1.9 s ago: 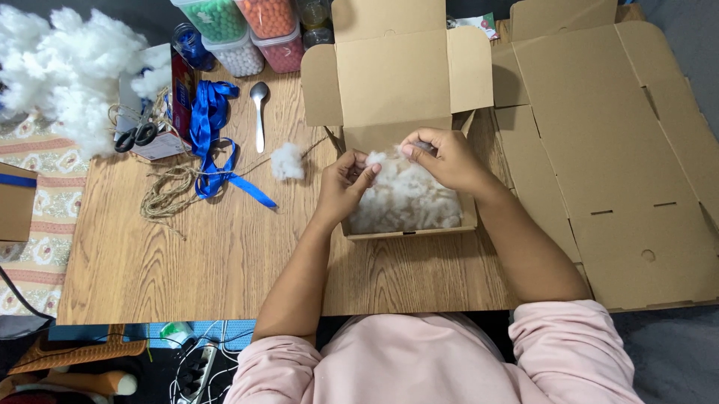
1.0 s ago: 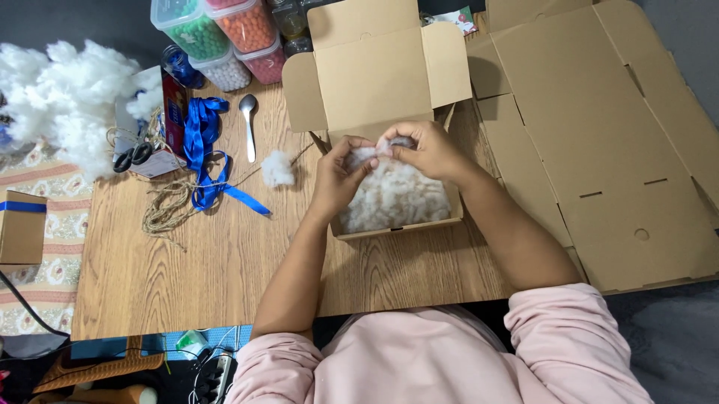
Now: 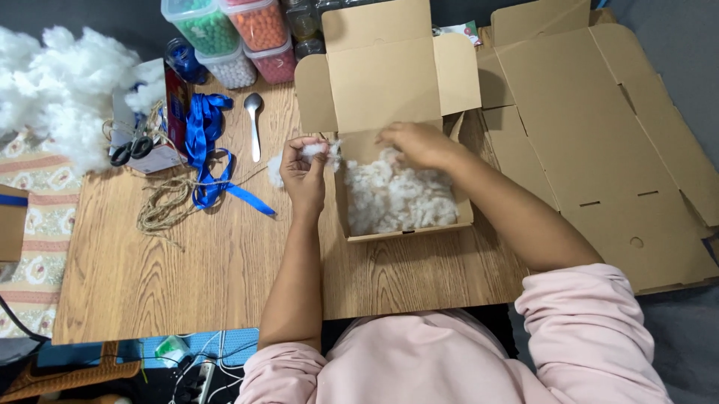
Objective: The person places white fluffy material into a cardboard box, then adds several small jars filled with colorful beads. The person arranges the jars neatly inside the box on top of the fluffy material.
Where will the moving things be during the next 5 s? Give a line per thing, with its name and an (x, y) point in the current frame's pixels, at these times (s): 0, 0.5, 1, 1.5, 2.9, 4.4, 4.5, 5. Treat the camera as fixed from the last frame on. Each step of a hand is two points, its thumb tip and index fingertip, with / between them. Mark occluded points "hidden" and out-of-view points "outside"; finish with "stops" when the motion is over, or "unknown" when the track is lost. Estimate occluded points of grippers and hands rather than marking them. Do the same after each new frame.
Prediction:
open cardboard box: (393, 137) (393, 137) (393, 137) (393, 137) (393, 137) (386, 142) (383, 148) (337, 156)
tuft of white fluff: (320, 151) (328, 154) (338, 157) (358, 162) (422, 161) hidden hidden hidden
left hand: (326, 145)/(315, 143) (332, 148)/(322, 144) (342, 150)/(332, 144) (367, 160)/(360, 155) (356, 155)/(360, 149) (336, 150)/(321, 136) (332, 148)/(331, 139) (281, 133)/(281, 127)
right hand: (396, 180)/(387, 174) (396, 180)/(385, 159) (392, 207)/(383, 181) (372, 166)/(362, 140) (428, 152)/(427, 154) (447, 127)/(447, 124) (445, 130)/(444, 128) (412, 132)/(396, 127)

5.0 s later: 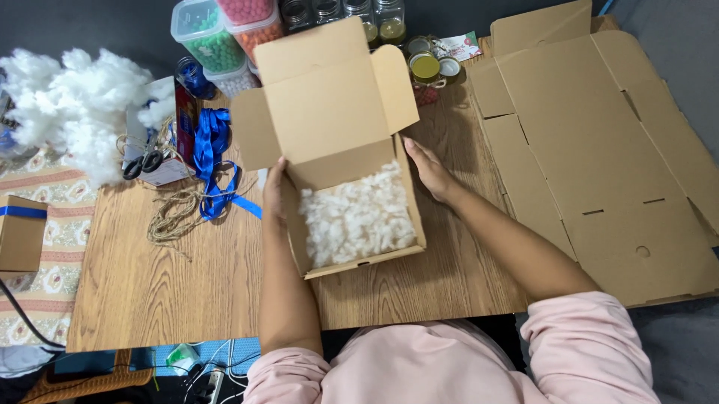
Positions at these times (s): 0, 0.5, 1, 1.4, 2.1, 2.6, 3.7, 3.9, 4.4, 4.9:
open cardboard box: (339, 166) (304, 153) (306, 153) (306, 154) (304, 154) (303, 152) (336, 163) (343, 164) (344, 156) (340, 159)
jar of red beads: hidden hidden hidden hidden hidden hidden (419, 146) (419, 142) (418, 133) (418, 115)
jar of orange beads: hidden (371, 79) (371, 79) (371, 79) (371, 79) (388, 89) (486, 138) stops
jar of pink beads: (425, 79) (425, 73) (457, 76) (464, 81) stops
jar of green beads: hidden (395, 81) (420, 82) (434, 82) stops
left hand: (284, 145)/(285, 139) (247, 156)/(258, 151) (248, 155)/(259, 150) (250, 154)/(257, 153) (242, 156)/(254, 149) (240, 159)/(251, 152) (274, 145)/(283, 140) (285, 147)/(293, 143) (295, 143)/(298, 142) (285, 153)/(293, 145)
right hand: (413, 141)/(398, 136) (392, 86)/(392, 64) (411, 91)/(416, 61) (377, 91)/(382, 58) (345, 113)/(337, 91) (347, 110)/(337, 85) (424, 170)/(416, 139) (418, 160)/(414, 136) (407, 147)/(414, 113) (425, 116)/(436, 76)

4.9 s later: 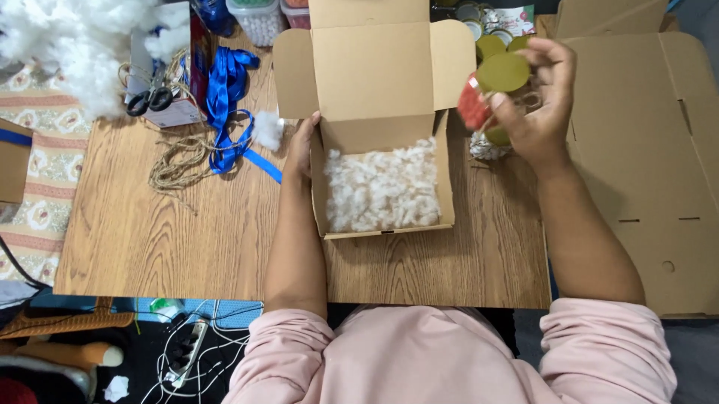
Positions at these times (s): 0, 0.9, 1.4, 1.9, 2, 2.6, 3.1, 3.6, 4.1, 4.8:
jar of red beads: (489, 93) (355, 214) (357, 203) (350, 209) stops
jar of white beads: (490, 141) (490, 141) (490, 141) (490, 141) (490, 141) (490, 141) (490, 141) (499, 133) (430, 178) (397, 210)
right hand: (502, 96)/(531, 50) (339, 228)/(323, 194) (340, 183)/(344, 179) (337, 192)/(349, 187) (337, 192)/(351, 187) (354, 209)/(353, 183) (497, 140)/(502, 107) (490, 153)/(495, 111) (422, 190)/(427, 131) (384, 198)/(387, 185)

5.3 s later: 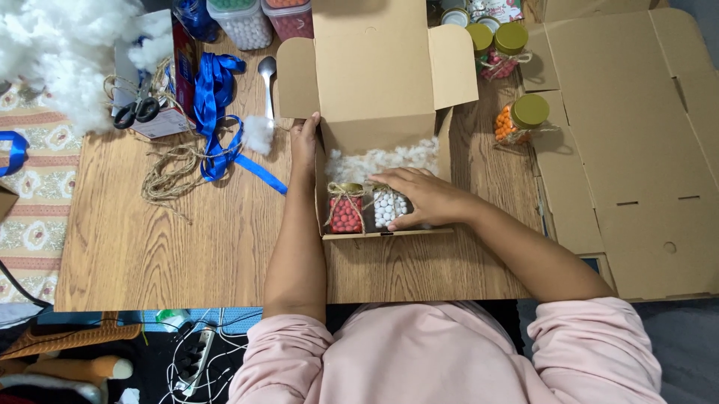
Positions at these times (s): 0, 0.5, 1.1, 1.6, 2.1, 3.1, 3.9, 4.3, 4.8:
jar of white beads: (389, 206) (390, 210) (398, 207) (398, 207) (398, 207) (398, 207) (398, 207) (398, 207) (407, 204)
jar of orange beads: (520, 118) (520, 118) (520, 118) (520, 118) (520, 120) (454, 167) (431, 193) (435, 194) (439, 196)
left hand: (315, 112)/(318, 110) (315, 113)/(317, 109) (315, 111)/(318, 109) (313, 112)/(315, 107) (314, 110)/(317, 107) (309, 115)/(307, 113) (318, 124)/(299, 116) (386, 190)/(371, 133) (400, 233)/(417, 171)
right hand: (387, 231)/(374, 177) (388, 227)/(381, 181) (348, 218)/(339, 184) (376, 196)/(370, 156) (506, 151)/(519, 95) (454, 177)/(459, 132) (426, 208)/(430, 163) (438, 221)/(426, 170) (443, 224)/(432, 168)

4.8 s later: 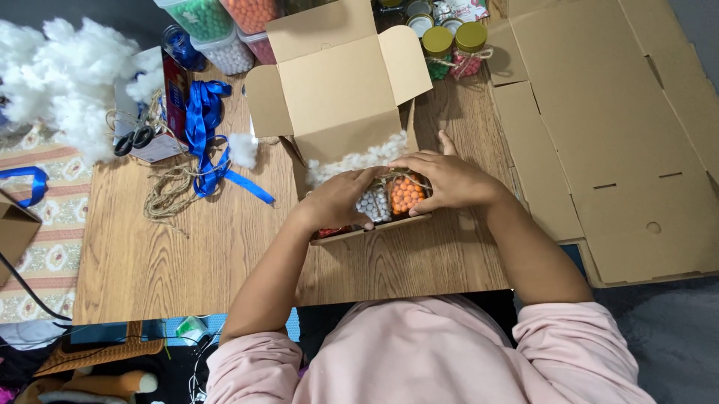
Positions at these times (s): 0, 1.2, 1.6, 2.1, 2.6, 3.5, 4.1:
left hand: (369, 230)/(381, 171) (378, 198)/(385, 168) (382, 209)/(383, 187) (381, 205)/(380, 190) (381, 204)/(378, 188) (383, 199)/(382, 185) (374, 207)/(375, 179)
right hand: (410, 219)/(397, 166) (407, 205)/(401, 170) (421, 192)/(420, 178) (420, 198)/(420, 189) (423, 191)/(423, 184) (418, 188)/(421, 172) (411, 184)/(409, 166)

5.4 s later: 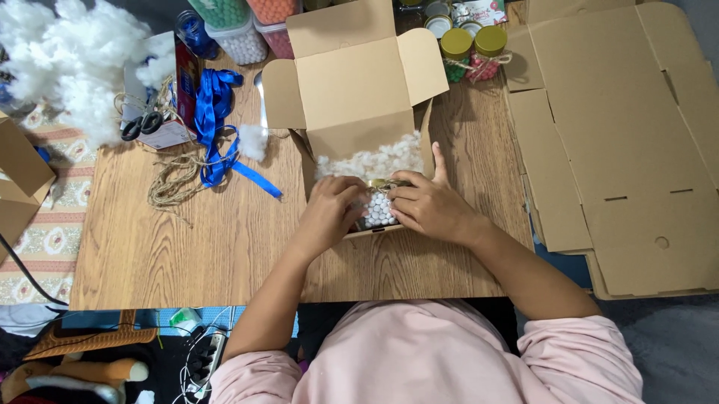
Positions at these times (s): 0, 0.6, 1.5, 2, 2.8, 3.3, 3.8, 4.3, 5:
jar of red beads: hidden (347, 219) (336, 210) stops
jar of pink beads: (486, 54) (486, 54) (484, 58) (499, 70) (333, 164) stops
jar of green beads: (455, 55) (455, 55) (455, 55) (455, 55) (455, 55) (455, 55) (455, 55) (457, 54) (487, 38)
left hand: (364, 211)/(365, 201) (367, 235)/(361, 190) (261, 143)/(270, 107) (276, 138)/(280, 130) (287, 138)/(283, 126) (287, 138)/(284, 126) (286, 139)/(282, 127) (282, 139)/(282, 127) (289, 144)/(281, 132)
right hand: (390, 208)/(397, 204) (404, 197)/(402, 193) (470, 87)/(488, 34) (483, 89)/(529, 53) (335, 182)/(319, 150) (330, 188)/(315, 153) (373, 106)/(372, 84) (465, 92)/(458, 37) (482, 62)/(516, 13)

